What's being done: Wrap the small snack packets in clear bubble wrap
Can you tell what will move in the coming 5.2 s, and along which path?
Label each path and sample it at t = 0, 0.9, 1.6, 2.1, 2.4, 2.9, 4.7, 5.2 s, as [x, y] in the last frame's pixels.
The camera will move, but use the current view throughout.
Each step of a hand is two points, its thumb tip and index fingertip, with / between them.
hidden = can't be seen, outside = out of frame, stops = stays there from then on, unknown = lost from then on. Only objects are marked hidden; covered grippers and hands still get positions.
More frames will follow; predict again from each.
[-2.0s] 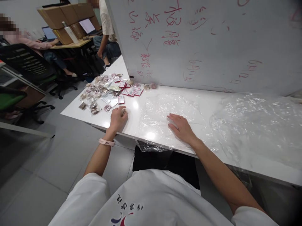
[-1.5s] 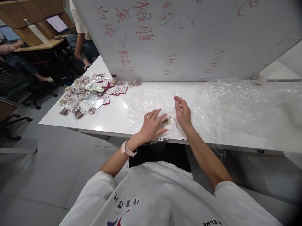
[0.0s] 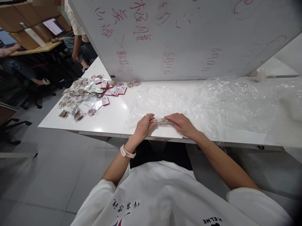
brown snack packets in clear wrappers: [159, 121] [159, 119] [157, 112] [154, 112] [163, 113] [157, 113] hidden hidden
left hand: [156, 123]/[155, 116] [149, 116]/[148, 116] [148, 109]/[147, 108] [144, 108]/[144, 102] [165, 120]/[164, 109] [158, 118]/[160, 113] [158, 103]/[158, 102] [159, 102]/[159, 103]
right hand: [169, 122]/[164, 119] [172, 117]/[173, 119] [168, 108]/[165, 105] [162, 117]/[157, 113] [173, 118]/[167, 115] [161, 119]/[156, 109] unknown

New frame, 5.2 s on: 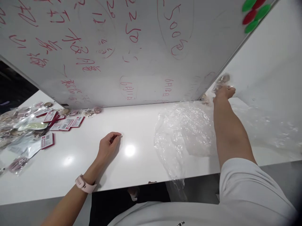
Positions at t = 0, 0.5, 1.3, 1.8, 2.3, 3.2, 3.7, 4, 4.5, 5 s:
clear bubble wrap sheet: [182, 135] [182, 135] [166, 136] [146, 146] [145, 144] [79, 202] [122, 169] [130, 165] [128, 161] [128, 154]
left hand: [119, 137]/[121, 137] [119, 137]/[120, 136] [128, 140]/[125, 126] [127, 143]/[127, 130] [112, 138]/[117, 131] outside [94, 194]/[108, 182] [106, 171]/[109, 151] [90, 127]/[93, 124] [69, 126]/[63, 118]

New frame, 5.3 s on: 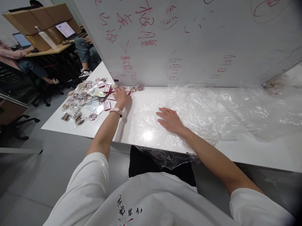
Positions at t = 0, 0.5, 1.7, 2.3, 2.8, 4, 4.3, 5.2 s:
clear bubble wrap sheet: [168, 129] [166, 128] [167, 129] [166, 136] [168, 127] [161, 124] [159, 124] [166, 122]
round brown snack packet: [134, 89] [140, 89] [165, 133] [163, 132] [165, 128] [161, 127] [162, 126] hidden
round pink snack packet: [140, 88] [146, 89] [171, 132] [170, 131] [170, 129] [165, 128] [165, 127] hidden
left hand: [129, 95]/[125, 89] [147, 92]/[149, 90] [129, 145]/[126, 141] [165, 126]/[167, 135] [165, 139]/[172, 125] [152, 113]/[145, 107] [150, 116]/[146, 119] [166, 123]/[166, 114]
right hand: [159, 119]/[156, 114] [159, 119]/[156, 114] [191, 109]/[184, 100] [174, 182]/[166, 173] [173, 142]/[173, 127] [163, 136]/[160, 126] [164, 136]/[161, 125] [188, 135]/[187, 137]

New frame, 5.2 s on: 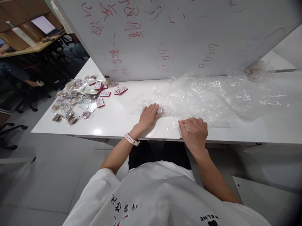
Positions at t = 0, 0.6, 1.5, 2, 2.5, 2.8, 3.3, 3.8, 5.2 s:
clear bubble wrap sheet: [159, 113] [150, 113] [158, 124] [159, 114] [163, 110] [167, 109] outside [271, 60] [261, 62]
clear bubble wrap sheet: [201, 100] [201, 100] [201, 100] [201, 100] [201, 100] [201, 100] [201, 100] [201, 100] [194, 104]
left hand: [159, 114]/[159, 105] [154, 123]/[155, 120] [153, 126]/[157, 121] [159, 105]/[156, 112] [161, 98]/[157, 108] [162, 107]/[163, 109] [160, 98]/[159, 97] [160, 99]/[160, 99] [154, 117]/[156, 111]
right hand: [180, 121]/[179, 124] [157, 120]/[152, 114] [160, 119]/[160, 122] [161, 112]/[165, 117] [161, 112]/[159, 101] [167, 113]/[165, 114] outside [271, 54]/[282, 50] [178, 126]/[173, 120]

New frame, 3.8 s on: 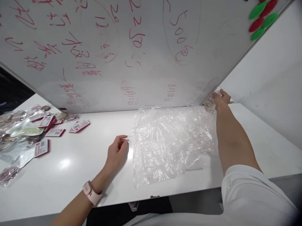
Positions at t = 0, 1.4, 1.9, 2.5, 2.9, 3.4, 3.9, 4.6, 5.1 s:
clear bubble wrap sheet: [218, 97] [212, 111] stops
clear bubble wrap sheet: [170, 143] [163, 146] [138, 159] [94, 185] [106, 172] [101, 178] [110, 173] [118, 171] [127, 164]
round pink snack packet: hidden [66, 165] [66, 165] [66, 165] [66, 165] [66, 165] [78, 157] [91, 164] [103, 170]
round pink snack packet: [8, 175] [8, 175] [8, 175] [8, 175] [8, 175] [8, 175] [8, 175] [9, 177] [104, 172]
left hand: [126, 141]/[127, 138] [113, 175]/[116, 164] [108, 181]/[103, 165] outside outside outside/[23, 192] [82, 159]/[85, 149] [28, 174]/[22, 167] [103, 171]/[109, 158]
right hand: [216, 94]/[223, 91] [145, 186]/[139, 174] [145, 194]/[138, 182] [154, 158]/[151, 146] [148, 165]/[145, 149] [120, 191]/[118, 178] [105, 184]/[105, 168] [116, 166]/[115, 151] [126, 150]/[125, 140]

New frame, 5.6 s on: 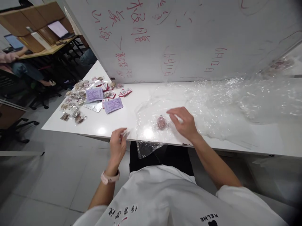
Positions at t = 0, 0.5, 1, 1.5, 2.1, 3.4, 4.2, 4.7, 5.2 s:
clear bubble wrap sheet: [160, 119] [160, 119] [165, 112] [161, 121] [156, 115] [155, 116] [160, 116] [164, 119] [157, 116]
round pink snack packet: [161, 122] [161, 122] [168, 118] [166, 130] [157, 127] [153, 126] [155, 129] [163, 130] [153, 127]
round pink snack packet: [162, 124] [162, 124] [168, 119] [167, 131] [157, 127] [154, 127] [155, 130] [163, 130] [153, 128]
left hand: [128, 134]/[129, 130] [144, 134]/[142, 142] [168, 128]/[173, 114] [161, 135]/[164, 127] [154, 123]/[152, 118] [150, 122]/[150, 118] [148, 120]/[146, 121] [164, 136]/[166, 127] [160, 133]/[162, 129]
right hand: [169, 118]/[162, 115] [167, 137]/[162, 134] [176, 121]/[177, 116] [166, 138]/[167, 126] [162, 122]/[163, 119] [159, 129]/[154, 125] [158, 132]/[153, 128] [182, 139]/[180, 135] [157, 138]/[154, 125]

